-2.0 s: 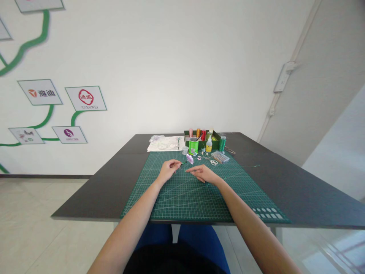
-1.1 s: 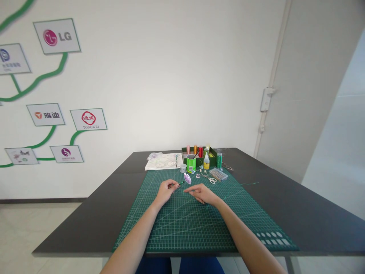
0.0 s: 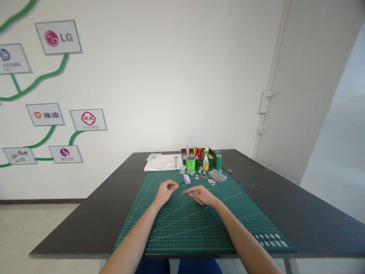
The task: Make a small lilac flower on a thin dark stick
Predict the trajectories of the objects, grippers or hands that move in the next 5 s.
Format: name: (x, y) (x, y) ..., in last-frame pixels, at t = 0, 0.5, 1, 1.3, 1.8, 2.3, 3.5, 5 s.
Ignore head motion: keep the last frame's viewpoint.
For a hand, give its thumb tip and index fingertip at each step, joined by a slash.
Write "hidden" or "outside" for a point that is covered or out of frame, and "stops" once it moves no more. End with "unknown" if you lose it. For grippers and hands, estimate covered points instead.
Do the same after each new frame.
lilac flower on a thin dark stick: (186, 180) (187, 181) (188, 182) (188, 182) (188, 180) (188, 180) (183, 189) (199, 203)
left hand: (178, 186)/(178, 187) (179, 187)/(179, 187) (181, 187)/(179, 187) (181, 187)/(180, 186) (181, 186)/(179, 187) (181, 186)/(179, 187) (178, 191)/(183, 190) (189, 202)/(193, 203)
right hand: (188, 195)/(183, 194) (188, 195)/(183, 194) (188, 194)/(183, 194) (188, 195)/(183, 194) (188, 194)/(183, 194) (188, 194)/(183, 194) (188, 191)/(183, 191) (193, 183)/(189, 182)

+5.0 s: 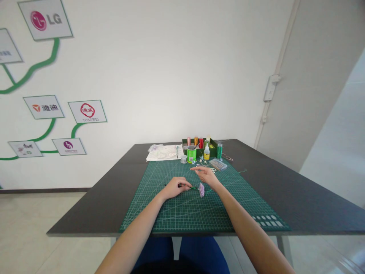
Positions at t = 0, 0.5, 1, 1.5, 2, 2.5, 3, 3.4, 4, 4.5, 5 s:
lilac flower on a thin dark stick: (200, 190) (199, 183) (198, 188) (199, 185) (195, 175) (192, 171) (190, 170) (191, 182) (188, 175) (177, 162) (173, 157)
thin green thread: (227, 181) (226, 182) (224, 181) (223, 181) (223, 182) (222, 182) (203, 172) (204, 168) (208, 168) (209, 166) (220, 167)
left hand: (190, 188)/(193, 189) (190, 184)/(191, 185) (188, 185)/(191, 186) (190, 184)/(192, 185) (188, 179)/(188, 176) (186, 176)/(188, 174) (182, 173)/(184, 172) (178, 178)/(185, 180) (176, 173)/(182, 174) (172, 167)/(173, 164) (170, 166)/(170, 161)
right hand: (194, 171)/(190, 170) (193, 173)/(191, 174) (193, 171)/(190, 170) (193, 172)/(190, 172) (193, 179)/(188, 175) (190, 178)/(188, 177) (198, 168)/(195, 165) (206, 163)/(204, 160) (211, 161)/(210, 157) (212, 161)/(211, 154) (220, 169)/(216, 165)

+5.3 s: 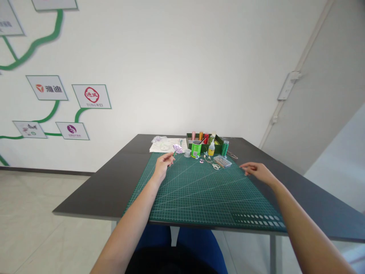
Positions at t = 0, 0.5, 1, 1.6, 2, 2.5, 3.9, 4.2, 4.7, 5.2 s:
lilac flower on a thin dark stick: (177, 149) (186, 153) (188, 157) (189, 164) (193, 172) (196, 178) (192, 162) (190, 160) (187, 157) (185, 161)
thin green thread: (240, 167) (236, 176) (232, 180) (233, 181) (234, 180) (233, 181) stops
left hand: (175, 159)/(174, 154) (181, 161)/(181, 157) (181, 164)/(183, 161) (180, 168)/(184, 166) (182, 172)/(187, 172) (185, 173)/(189, 176) (183, 166)/(184, 165) (181, 165)/(183, 163) (177, 164)/(181, 162) (175, 164)/(179, 162)
right hand: (241, 168)/(239, 168) (201, 163)/(198, 161) (188, 169)/(184, 167) (187, 175)/(182, 174) (192, 167)/(187, 165) (198, 162)/(193, 159) (194, 170)/(190, 171) (193, 172)/(189, 172) (190, 175)/(187, 177) (188, 179)/(184, 182)

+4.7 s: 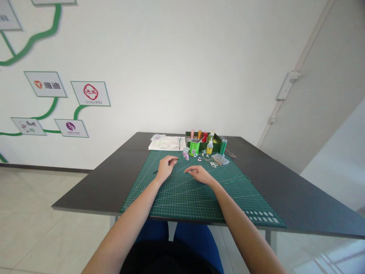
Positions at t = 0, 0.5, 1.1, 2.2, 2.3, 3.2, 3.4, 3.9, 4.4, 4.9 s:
lilac flower on a thin dark stick: (185, 155) (183, 159) (187, 169) (194, 176) (194, 174) (190, 162) (189, 161) (186, 156) (183, 152) (183, 152)
thin green thread: (228, 179) (228, 181) (228, 181) (193, 167) (193, 167) (187, 167) (187, 167) (186, 163) (196, 159) (201, 161)
left hand: (176, 161)/(179, 159) (173, 162)/(178, 160) (178, 168)/(182, 169) (185, 172)/(187, 173) (185, 171)/(187, 172) (181, 164)/(183, 162) (180, 163)/(183, 162) (177, 162)/(180, 160) (175, 159)/(177, 156) (177, 160)/(178, 157)
right hand: (188, 172)/(184, 174) (186, 177)/(182, 179) (190, 171)/(184, 171) (193, 164)/(186, 162) (193, 164)/(186, 162) (190, 169)/(184, 168) (189, 169)/(184, 169) (190, 167)/(185, 166) (198, 162)/(196, 161) (203, 164)/(202, 161)

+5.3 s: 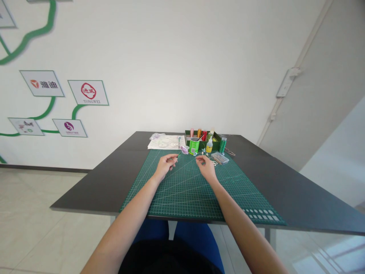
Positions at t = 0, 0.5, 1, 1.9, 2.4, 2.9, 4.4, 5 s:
thin green thread: (196, 158) (184, 163) stops
left hand: (179, 160)/(178, 156) (182, 162)/(182, 159) (181, 161)/(183, 158) (180, 163)/(181, 159) (180, 164)/(181, 160) (181, 164)/(183, 163) (182, 163)/(181, 164) (181, 161)/(181, 165)
right hand: (197, 160)/(195, 159) (183, 167)/(180, 161) (186, 165)/(181, 162) (185, 166)/(181, 161) stops

